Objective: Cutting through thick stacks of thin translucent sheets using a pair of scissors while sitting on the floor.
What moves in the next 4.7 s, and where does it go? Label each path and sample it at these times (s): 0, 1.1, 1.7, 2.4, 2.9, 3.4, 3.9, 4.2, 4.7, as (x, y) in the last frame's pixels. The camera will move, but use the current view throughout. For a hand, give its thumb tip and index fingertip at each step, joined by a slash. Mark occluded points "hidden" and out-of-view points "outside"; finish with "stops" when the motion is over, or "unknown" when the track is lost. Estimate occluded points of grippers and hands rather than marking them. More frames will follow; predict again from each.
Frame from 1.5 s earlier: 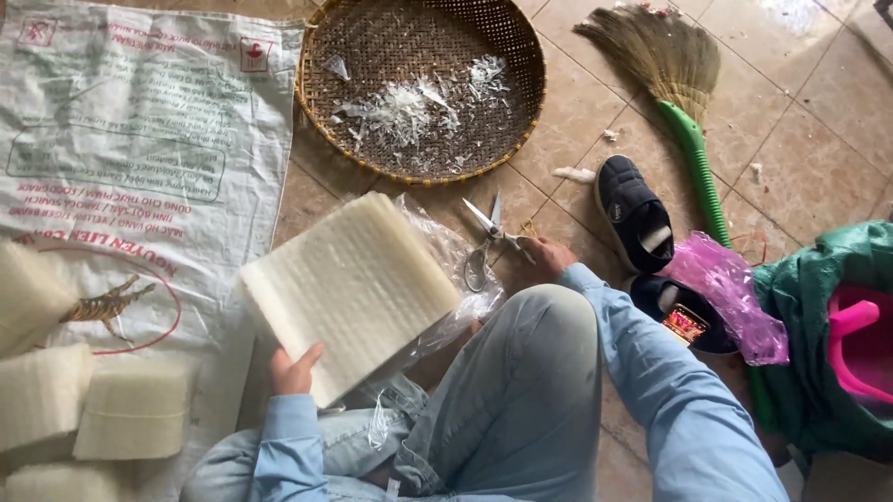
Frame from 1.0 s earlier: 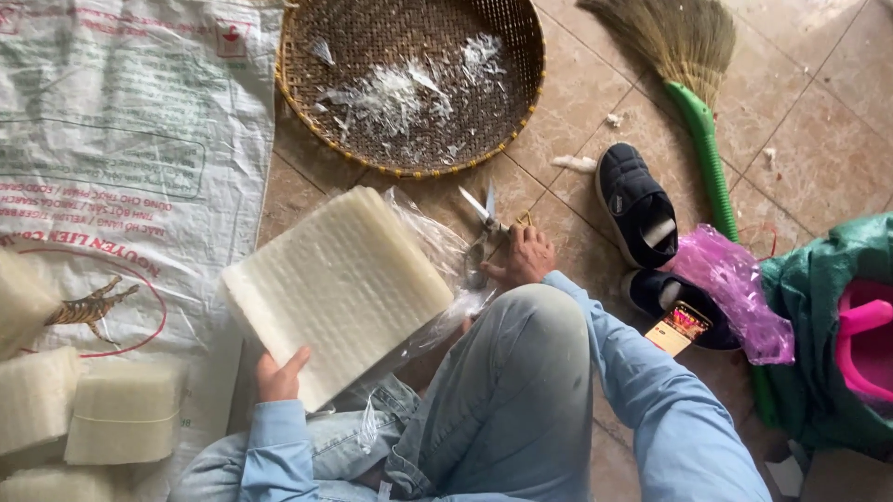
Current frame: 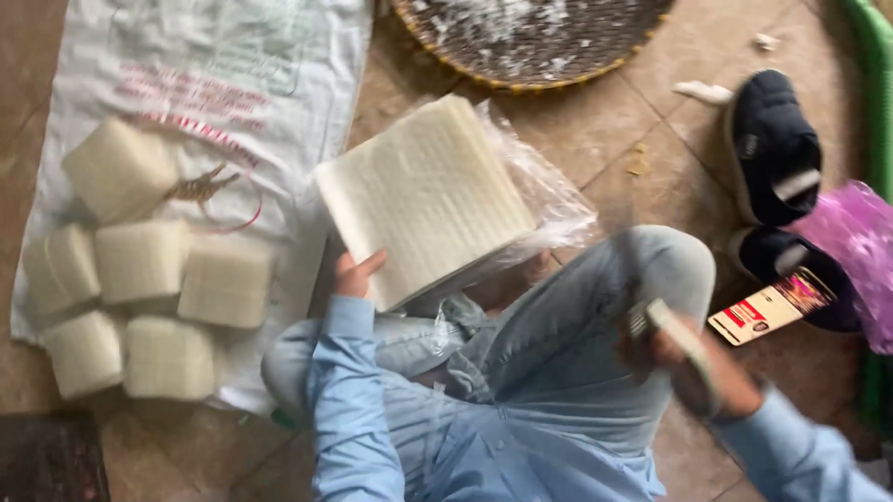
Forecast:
metal scissors: (642, 310) (465, 304) (460, 298) (449, 276) (440, 268) (427, 249) (426, 245) (415, 225) (418, 226)
stack of translucent sheets: (424, 202) (423, 203) (424, 206) (424, 217) (426, 218) (421, 218) (422, 218) (417, 221) (411, 223)
left hand: (392, 250)/(372, 245) (385, 260)/(374, 248) (386, 268)/(375, 254) (388, 271)/(378, 260) (386, 273)/(377, 260) stops
right hand: (641, 333)/(622, 358) (460, 323)/(477, 351) (455, 315)/(464, 341) (442, 282)/(449, 318) (433, 270)/(444, 311) (421, 246)/(439, 304) (419, 251)/(437, 295) (407, 213)/(422, 266) (411, 230)/(432, 274)

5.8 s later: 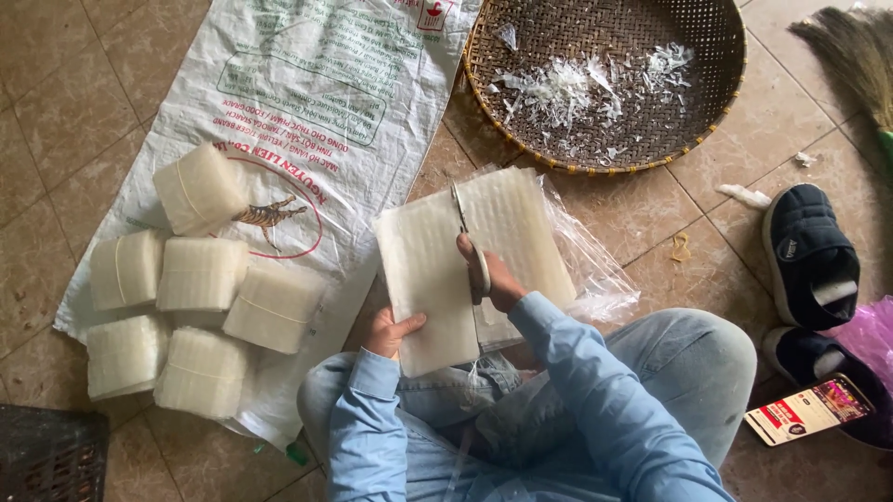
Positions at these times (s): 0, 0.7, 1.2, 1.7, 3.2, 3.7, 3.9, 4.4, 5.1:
metal scissors: (466, 237) (518, 268) (533, 300) (495, 321) (474, 307) (469, 301) (464, 297) (455, 284) (523, 236)
stack of translucent sheets: (427, 284) (454, 288) (420, 263) (451, 256) (463, 284) (455, 285) (453, 282) (443, 286) (482, 263)
left hand: (425, 315)/(420, 304) (384, 360)/(401, 314) (386, 299)/(368, 294) (413, 290)/(398, 280) (433, 305)/(414, 305) (427, 306)/(410, 303) (423, 305)/(406, 303) (417, 307)/(400, 304) (480, 273)/(452, 264)
right hand: (458, 238)/(468, 276) (469, 294)/(478, 290) (527, 315)/(528, 331) (490, 345)/(502, 357) (473, 314)/(481, 352) (467, 313)/(478, 347) (466, 304)/(471, 344) (455, 291)/(467, 328) (529, 263)/(542, 260)

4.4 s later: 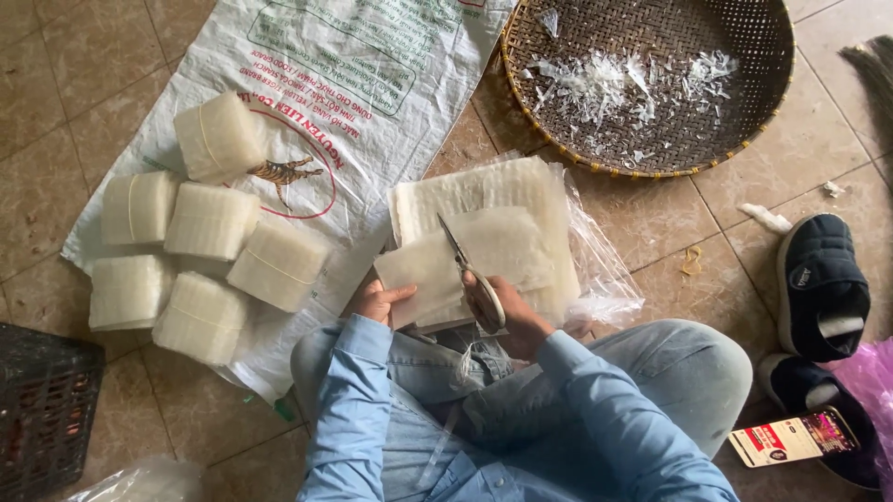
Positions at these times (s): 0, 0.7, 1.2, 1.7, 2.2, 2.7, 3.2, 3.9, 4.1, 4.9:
metal scissors: (463, 265) (536, 225) (530, 224) (537, 227) (555, 221) (559, 221) (560, 229) (547, 234) (549, 236) (560, 251)
stack of translucent sheets: (449, 266) (491, 248) (489, 250) (443, 235) (331, 175) stops
stack of translucent sheets: (547, 286) (547, 286) (547, 286) (547, 286) (547, 286) (547, 286) (547, 286) (487, 276) (492, 276) (483, 276)
left hand: (421, 284)/(403, 280) (487, 257)/(460, 246) (492, 255)/(463, 247) (439, 246)/(409, 234) (334, 183)/(300, 193) (451, 271)/(437, 249) (445, 335)/(452, 334) (495, 317)/(469, 302) (504, 319)/(478, 303) (464, 306)/(458, 289)
right hand: (464, 272)/(470, 309) (538, 253)/(551, 251) (530, 257)/(543, 254) (525, 258)/(547, 259) (536, 244)/(561, 253) (551, 251)/(571, 255) (556, 259)/(572, 260) (549, 264)/(564, 264) (549, 266)/(564, 268) (533, 281)/(562, 290)

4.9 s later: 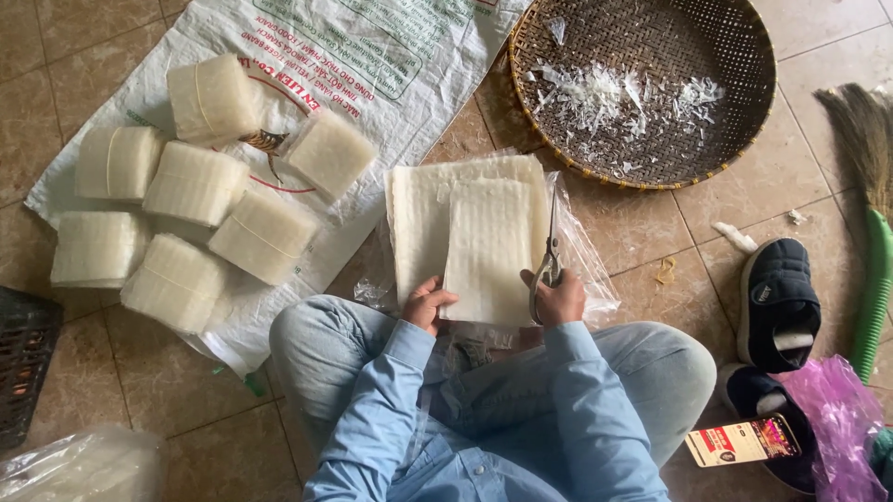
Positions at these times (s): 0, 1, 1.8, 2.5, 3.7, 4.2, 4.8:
metal scissors: (551, 248) (566, 252) (554, 261) (524, 300) (481, 301) (479, 295) (474, 285)
stack of translucent sheets: (490, 252) (494, 255) (500, 252) (424, 207) (459, 232) (465, 246) (464, 256)
left hand: (453, 296)/(448, 278) (462, 290)/(448, 278) (466, 284)/(452, 282) (395, 235)/(373, 219) (422, 260)/(405, 242) (432, 265)/(417, 251) (434, 271)/(421, 261)
right hand: (523, 275)/(549, 287) (516, 266)/(535, 275) (516, 263)/(532, 273) (526, 317)/(523, 347) (475, 324)/(486, 349) (471, 309)/(477, 336) (469, 293)/(471, 322)

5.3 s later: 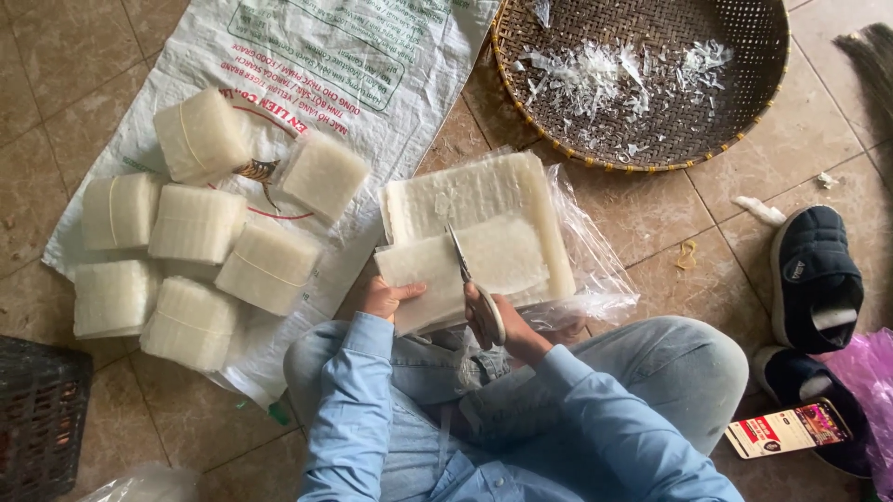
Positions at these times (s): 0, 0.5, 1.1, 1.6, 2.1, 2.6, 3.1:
metal scissors: (467, 276) (489, 273) (504, 268) (518, 244) (522, 250) (528, 246) (479, 270)
stack of translucent sheets: (458, 269) (395, 271) (424, 267) (486, 261) (498, 268) (295, 172) (293, 165)
left hand: (429, 290)/(416, 279) (404, 277)/(386, 265) (434, 270)/(410, 264) (495, 270)/(454, 260) (494, 271)/(474, 267) (287, 184)/(276, 196) (346, 199)/(313, 183)
right hand: (469, 281)/(468, 320) (470, 291)/(491, 302) (508, 287)/(515, 278) (523, 278)/(537, 272) (528, 284)/(544, 279) (532, 277)/(544, 278) (478, 280)/(488, 252)

